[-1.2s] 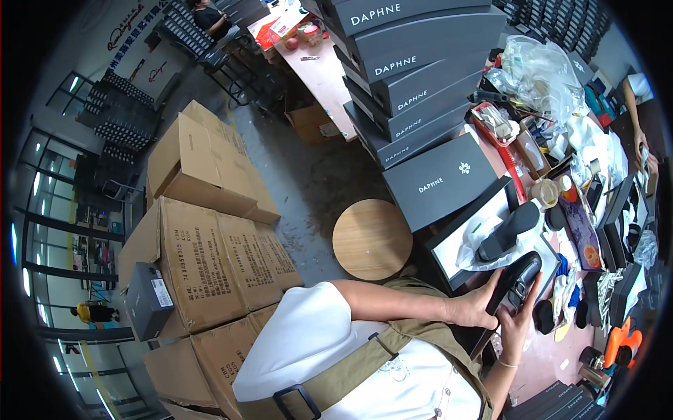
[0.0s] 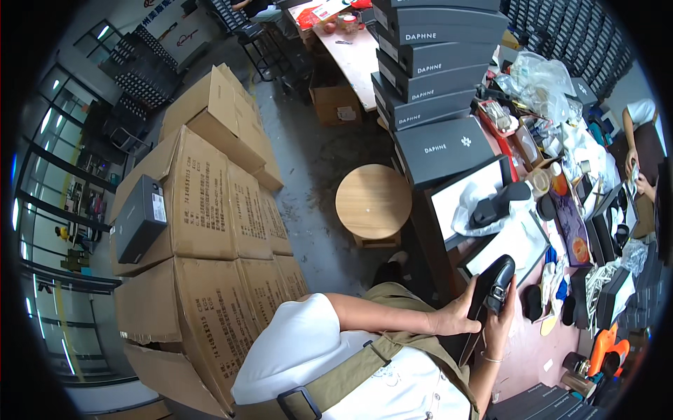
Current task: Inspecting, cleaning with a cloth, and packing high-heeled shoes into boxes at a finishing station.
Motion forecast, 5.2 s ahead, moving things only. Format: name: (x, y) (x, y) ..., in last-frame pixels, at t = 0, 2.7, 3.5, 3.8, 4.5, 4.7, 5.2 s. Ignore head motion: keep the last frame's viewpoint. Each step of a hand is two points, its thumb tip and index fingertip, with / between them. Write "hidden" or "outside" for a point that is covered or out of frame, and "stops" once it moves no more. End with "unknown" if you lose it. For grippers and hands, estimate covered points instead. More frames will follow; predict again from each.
black heeled loafer with buckle: (487, 301) (500, 238) (491, 230) (489, 244) (512, 227) (510, 213) (482, 236)
black oval polishing sponge: (532, 302) (532, 302) (532, 302) (532, 302) (559, 228) (548, 211) (497, 246)
left hand: (474, 326)/(476, 271) (488, 242)/(500, 230) (484, 215)/(496, 243) (492, 238)/(486, 256) (515, 224)/(514, 232) (511, 214)/(514, 219) (482, 240)/(486, 240)
right hand: (491, 302)/(515, 273) (454, 289)/(499, 262) (478, 275)/(497, 255) (510, 290)/(513, 282) (557, 237)/(565, 230) (550, 222)/(555, 214) (494, 239)/(498, 234)

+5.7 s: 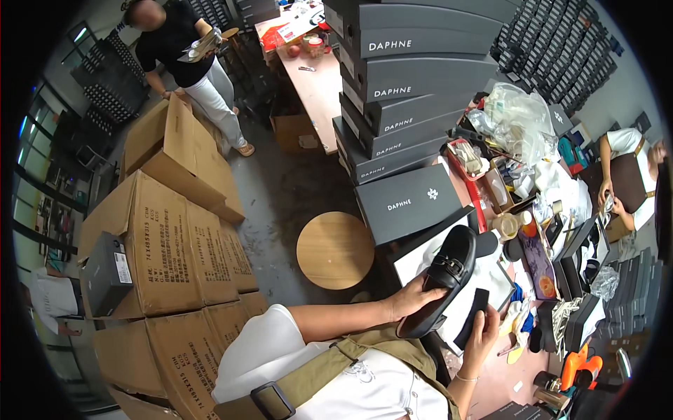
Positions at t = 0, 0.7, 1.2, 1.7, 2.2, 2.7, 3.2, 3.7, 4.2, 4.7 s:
black heeled loafer with buckle: (442, 279) (472, 307) (469, 300) stops
pair of silver pointed heels: (205, 44) (205, 44) (205, 44) (301, 197) (337, 237) (390, 275) (402, 272) (396, 267) (407, 260) (399, 255)
left hand: (445, 291)/(448, 276) (398, 251)/(402, 243) (255, 210)/(274, 202) (266, 212)/(302, 196) (305, 232)/(335, 228) (340, 247)/(360, 247) (353, 229)/(372, 231) (346, 232)/(365, 234) (344, 251)/(376, 253) (352, 246)/(375, 246)
right hand: (475, 315)/(481, 308) (473, 322)/(484, 317) (440, 271)/(447, 251) (352, 188)/(350, 154) (394, 236)/(397, 225) (417, 304)/(425, 296) (403, 322)/(412, 308) (391, 326)/(404, 310) (395, 316)/(399, 307) (382, 314)/(390, 302)

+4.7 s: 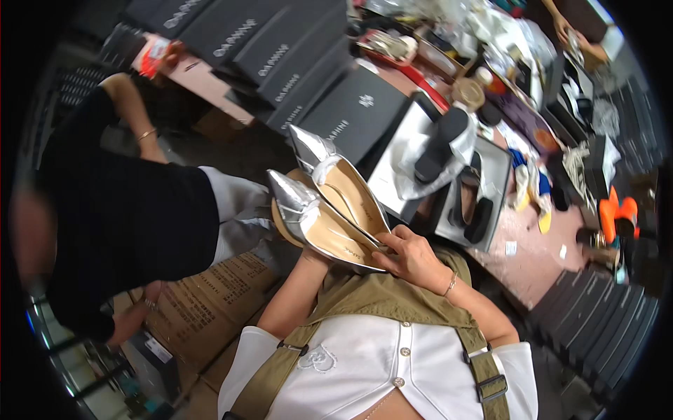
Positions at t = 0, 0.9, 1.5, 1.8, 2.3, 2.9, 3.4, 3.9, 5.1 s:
black heeled loafer with buckle: (468, 189) (468, 189) (468, 189) (468, 189) (468, 189) (468, 189) (502, 216) (495, 208) (474, 202)
black heeled loafer with buckle: (441, 144) (441, 144) (441, 144) (441, 144) (441, 144) (441, 144) (445, 144) (439, 166) (443, 178)
pair of silver pointed heels: (331, 205) (254, 199) (243, 191) (191, 170) (177, 151) (177, 151) hidden hidden hidden
black oval polishing sponge: (478, 220) (478, 220) (478, 220) (478, 220) (477, 219) (518, 202) (514, 200) stops
left hand: (316, 199)/(338, 186) (247, 192)/(255, 173) (228, 183)/(237, 167) (212, 190)/(218, 177) (339, 196)/(343, 191) (450, 217)/(442, 202) (430, 181)/(431, 153) (388, 161)/(409, 163) (428, 169)/(439, 172)
right hand: (377, 256)/(380, 239) (371, 264)/(367, 247) (377, 258)/(374, 242) (461, 239)/(464, 233) (482, 223)/(489, 217) (519, 211)/(523, 205) (494, 235)/(493, 222) (490, 229)/(486, 217) (479, 220)/(488, 196)

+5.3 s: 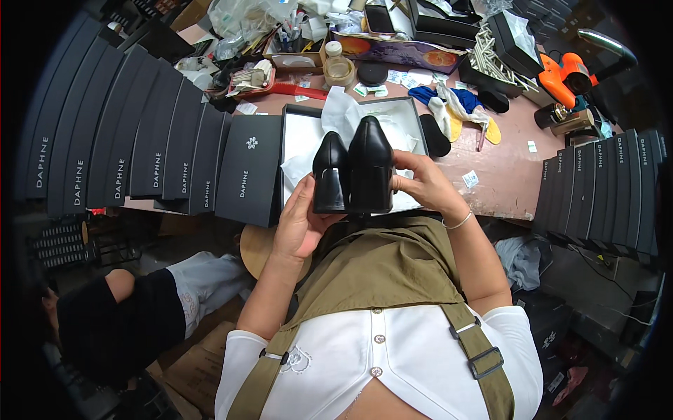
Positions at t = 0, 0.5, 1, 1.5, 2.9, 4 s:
black heeled loafer with buckle: (370, 166) (479, 170) (485, 161) stops
black heeled loafer with buckle: (330, 173) (348, 165) (365, 145) (369, 129) (423, 204) (414, 196)
white cleaning cloth: (441, 113) (441, 113) (441, 113) (438, 117) (401, 239) (409, 199)
left hand: (307, 180)/(324, 171) (319, 167)/(339, 156) (328, 146)/(361, 148) (340, 131)/(363, 125) (402, 199)/(413, 188) (394, 191)/(405, 178)
right hand: (383, 188)/(378, 160) (491, 182)/(492, 157) (468, 125)/(468, 124) (436, 110)/(441, 110) (420, 255)/(409, 241) (417, 218)/(415, 212)

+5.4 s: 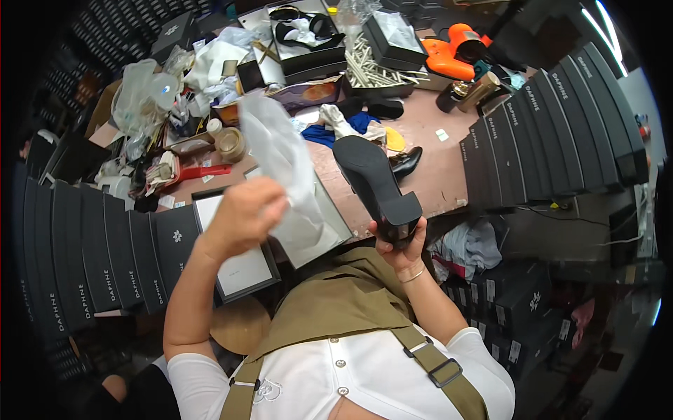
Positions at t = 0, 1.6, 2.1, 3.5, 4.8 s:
black heeled loafer with buckle: (405, 164) (405, 164) (405, 164) (405, 164) (398, 187)
black heeled loafer with buckle: (376, 187) (329, 241) (304, 210) (285, 228) (285, 228)
white translucent shoe bag: (282, 168) (329, 227) (308, 217) (282, 227) (282, 227)
white translucent shoe bag: (316, 226) (316, 226) hidden (181, 159) (207, 158)
left hand: (275, 197)/(271, 199) (336, 304)/(354, 295) (268, 274)/(262, 245) (127, 230)/(137, 228) (204, 221)/(200, 227)
right hand: (419, 214)/(392, 206) (339, 231)/(320, 221) (291, 255)/(280, 243) (317, 228)/(322, 206) (388, 220)/(404, 209)

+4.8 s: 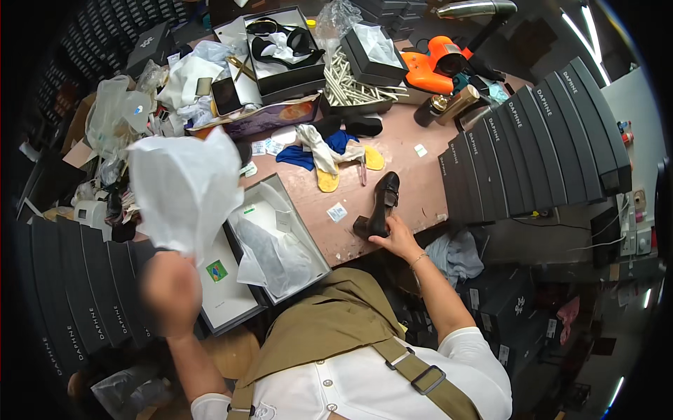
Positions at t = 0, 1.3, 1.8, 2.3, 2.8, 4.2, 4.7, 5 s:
black heeled loafer with buckle: (381, 207) (342, 273) (346, 245) (350, 243) (309, 237) (278, 270) (381, 242) (309, 223)
white translucent shoe bag: (187, 191) (299, 234) (337, 216) (347, 241) (345, 245) (279, 270) (384, 249) (315, 225)
left hand: (189, 260)/(185, 266) (297, 281)/(309, 247) (324, 291)/(342, 278) (355, 319)/(375, 305) (267, 284)/(257, 246) (245, 290)/(219, 231) (288, 214)/(290, 203) (280, 246)/(280, 243)
right hand: (372, 241)/(387, 228) (409, 269)/(373, 266) (369, 268)/(356, 247) (361, 243)/(345, 233) (357, 260)/(341, 246) (310, 248)/(290, 245) (390, 251)/(385, 238) (325, 228)/(324, 226)

